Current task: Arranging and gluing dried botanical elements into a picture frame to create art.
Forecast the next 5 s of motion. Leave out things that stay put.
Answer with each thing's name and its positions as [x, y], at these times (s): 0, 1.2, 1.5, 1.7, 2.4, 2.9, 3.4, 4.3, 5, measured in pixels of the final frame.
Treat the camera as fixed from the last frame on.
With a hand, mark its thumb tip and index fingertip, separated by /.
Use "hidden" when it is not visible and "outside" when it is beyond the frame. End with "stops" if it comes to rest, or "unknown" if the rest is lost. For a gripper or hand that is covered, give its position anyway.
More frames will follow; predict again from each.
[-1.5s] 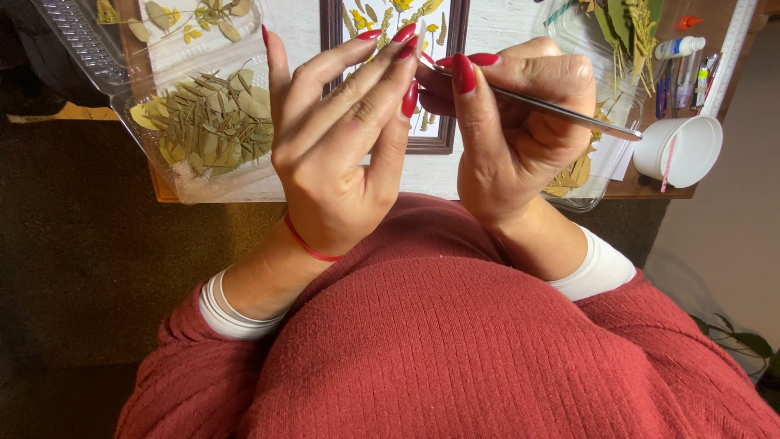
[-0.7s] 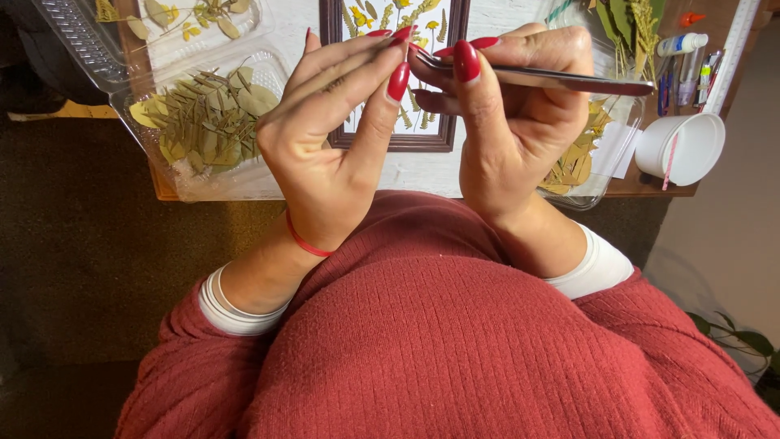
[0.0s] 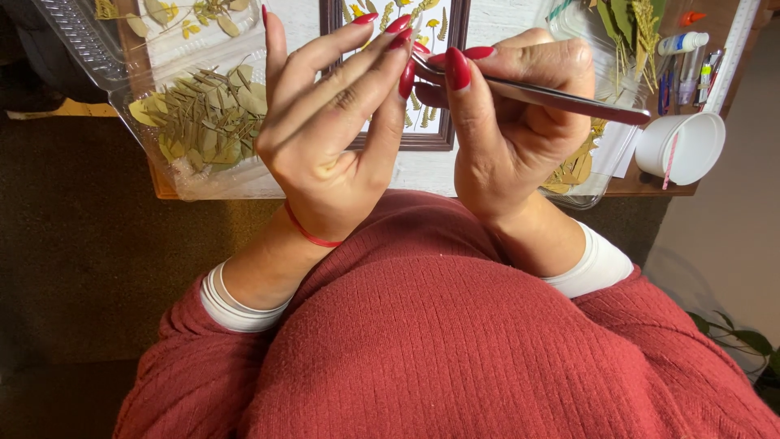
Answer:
metal tweezers: [534, 95] [531, 88] [527, 89] [528, 88] [515, 86] [505, 71] [505, 56] [492, 65] [496, 63]
small piece of white tape: [416, 30] [413, 41] [414, 45] [415, 48] [417, 57] hidden hidden hidden hidden
right hand: [459, 61]/[492, 62] [460, 54]/[492, 55] [459, 56]/[493, 61] [460, 54]/[491, 58] [437, 87]/[444, 65] [429, 71]/[433, 56] [427, 68]/[428, 57] [427, 61]/[427, 72] [421, 71]/[423, 63]

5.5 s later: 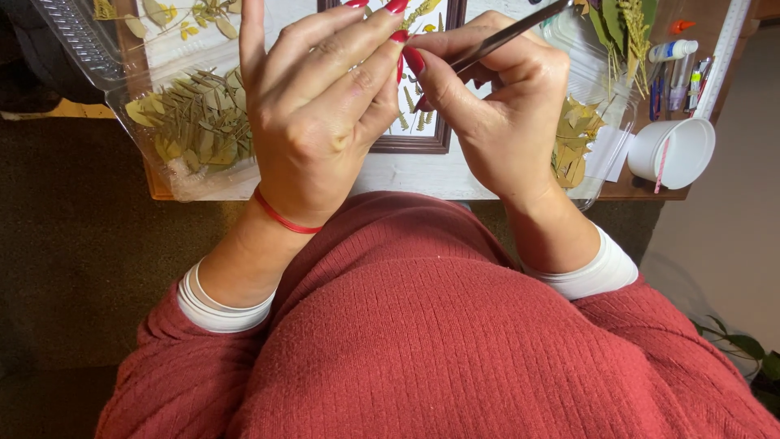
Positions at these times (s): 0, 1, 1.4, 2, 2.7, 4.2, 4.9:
metal tweezers: [486, 46] [473, 40] [476, 40] [475, 40] [472, 38] [477, 46] [477, 48]

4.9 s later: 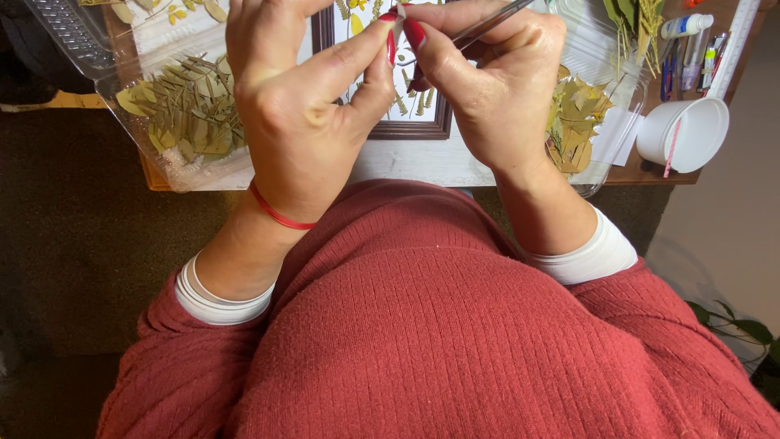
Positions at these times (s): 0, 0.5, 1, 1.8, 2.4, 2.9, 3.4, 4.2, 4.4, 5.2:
metal tweezers: [475, 32] [508, 13] outside outside [536, 93] [534, 129] outside outside [429, 4] outside
left hand: [376, 62]/[386, 16] [382, 56]/[388, 34] [322, 49]/[327, 21] [369, 101]/[353, 40] [414, 159]/[425, 94] [418, 166]/[430, 98] [411, 171]/[426, 105] [406, 166]/[421, 101] stops
right hand: [419, 27]/[409, 14] [467, 3]/[458, 2] unknown

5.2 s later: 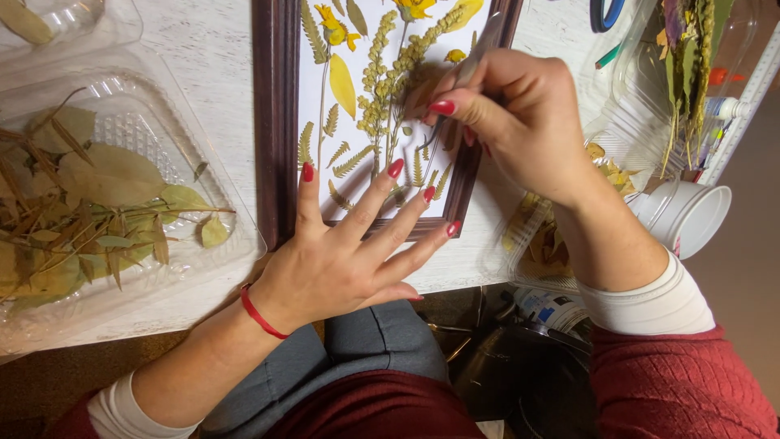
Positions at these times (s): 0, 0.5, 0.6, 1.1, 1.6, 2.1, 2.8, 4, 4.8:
metal tweezers: [466, 73] [565, 83] [556, 87] [626, 136] [521, 197] [535, 217] [525, 225] [508, 387] outside
small dried fern leaf: [418, 167] [506, 144] [503, 142] [473, 149] stops
small piece of white tape: hidden hidden hidden hidden hidden [450, 233] [455, 254] outside outside
left hand: [421, 304]/[449, 229] [443, 369]/[436, 274] [434, 361]/[429, 265] [418, 319]/[424, 237] [446, 362]/[444, 278] [376, 358]/[432, 239] [424, 402]/[432, 251] outside outside
right hand: [450, 95]/[450, 103] [546, 93]/[549, 95] [547, 93]/[550, 97] [594, 128]/[588, 124] [506, 216]/[492, 214] [513, 226]/[502, 221] [500, 233]/[491, 224] [488, 418]/[468, 402] outside

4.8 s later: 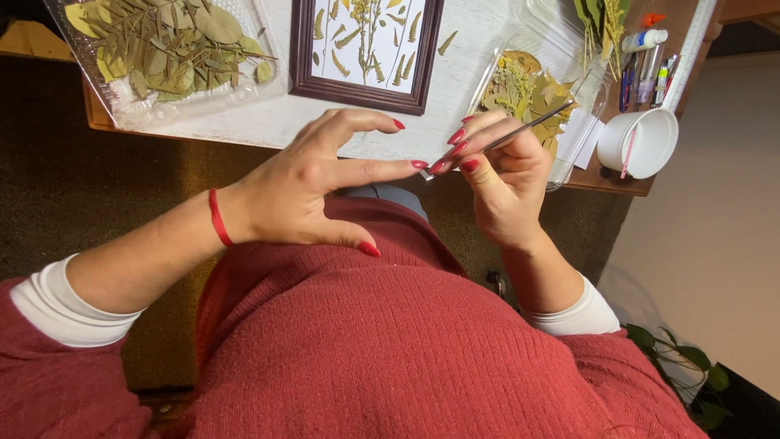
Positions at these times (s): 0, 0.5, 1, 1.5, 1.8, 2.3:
metal tweezers: [502, 140] [511, 99] outside outside stops
left hand: [374, 257]/[413, 175] [351, 172]/[403, 114] [364, 88]/[366, 78] [374, 50]/[377, 32] [388, 50]/[385, 29] [401, 65]/[389, 37]
right hand: [468, 157]/[465, 148] [472, 114]/[470, 109] outside outside outside outside

